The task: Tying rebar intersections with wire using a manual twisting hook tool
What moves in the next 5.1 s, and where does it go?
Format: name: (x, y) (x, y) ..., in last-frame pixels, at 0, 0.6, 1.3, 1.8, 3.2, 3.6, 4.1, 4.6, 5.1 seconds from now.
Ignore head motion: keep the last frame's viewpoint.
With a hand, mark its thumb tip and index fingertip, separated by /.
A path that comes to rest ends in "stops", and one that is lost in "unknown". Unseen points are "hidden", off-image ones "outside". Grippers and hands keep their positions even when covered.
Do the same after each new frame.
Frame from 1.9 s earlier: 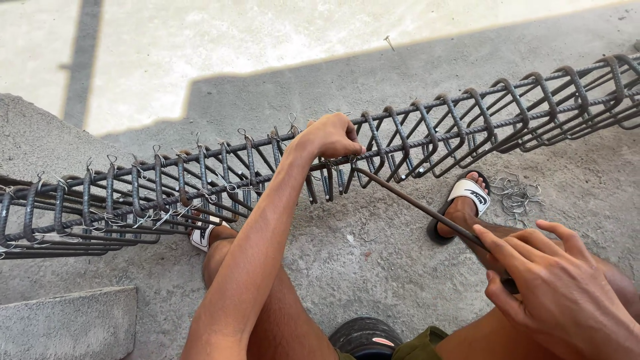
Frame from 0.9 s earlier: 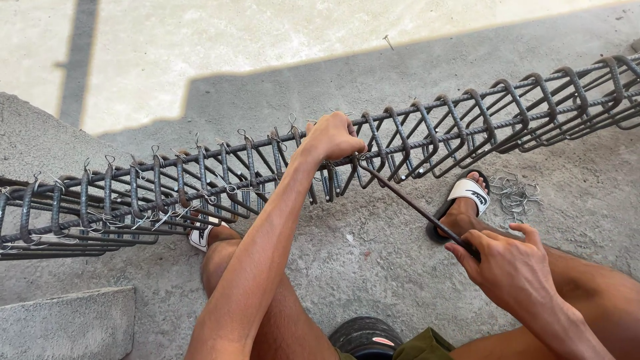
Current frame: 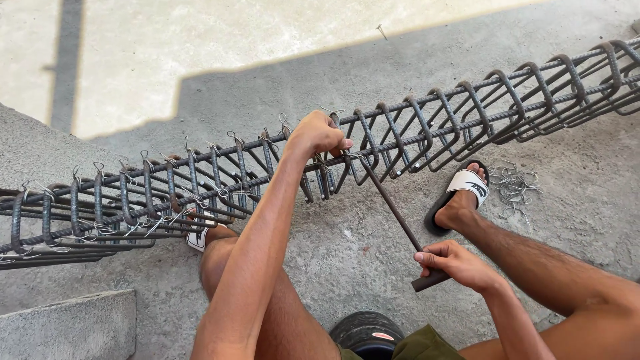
metal rebar twisting hook tool: (398, 217) (391, 225) (404, 219) (420, 214) (429, 142) (428, 150) (426, 155) (431, 177) (438, 192)
left hand: (350, 144)/(340, 146) (351, 142)/(337, 149) (343, 141)/(338, 142) (343, 136)/(331, 147) (348, 156)/(336, 159) (349, 160)/(331, 162) (348, 139)/(330, 147) (345, 148)/(333, 144) (340, 145)/(340, 147)
right hand: (418, 255)/(426, 274) (413, 257)/(413, 271) (424, 255)/(428, 268) (454, 259)/(458, 261) (461, 177)/(461, 177) (456, 182)/(463, 186) (453, 186)/(465, 189) (466, 206)/(480, 221) (477, 224)/(507, 240)

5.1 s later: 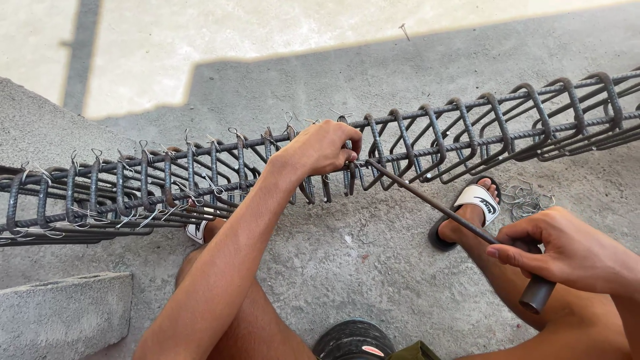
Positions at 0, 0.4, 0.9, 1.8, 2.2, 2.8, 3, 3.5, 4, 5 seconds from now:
metal rebar twisting hook tool: (452, 215) (445, 215) (435, 220) (440, 211) (431, 215) (434, 194) (428, 185) (392, 200) (377, 225) (385, 219)
left hand: (353, 156)/(353, 157) (353, 158)/(352, 157) (354, 155)/(350, 156) (354, 153)/(352, 153) (357, 135)/(346, 144) (354, 148)/(341, 154) (350, 148)/(335, 157) (308, 141)/(297, 150) (295, 145)/(285, 155) (298, 146)/(285, 157)
right hand: (492, 256)/(522, 276) (485, 255)/(510, 274) (479, 266)/(487, 267) (500, 239)/(511, 241) (475, 253)/(481, 252) (468, 247)/(477, 236) (455, 236)/(460, 221) (406, 252)/(414, 260) (395, 272)/(396, 275) (395, 269)/(395, 277)

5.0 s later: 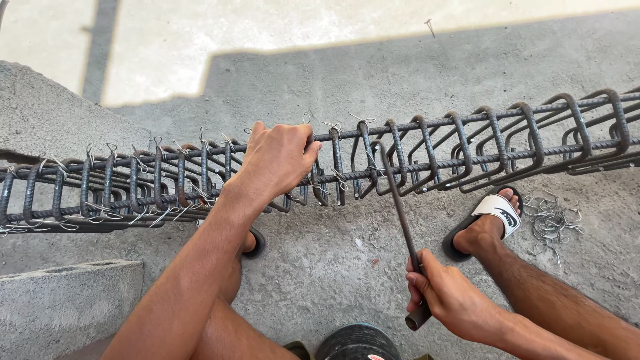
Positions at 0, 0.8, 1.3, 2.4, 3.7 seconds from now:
metal rebar twisting hook tool: (403, 222) (397, 221) (396, 218) (388, 225) (391, 225)
right hand: (411, 275)/(411, 282) (408, 270)/(406, 281) (407, 267)/(405, 279) (397, 272)/(394, 283) (398, 270)/(393, 281)

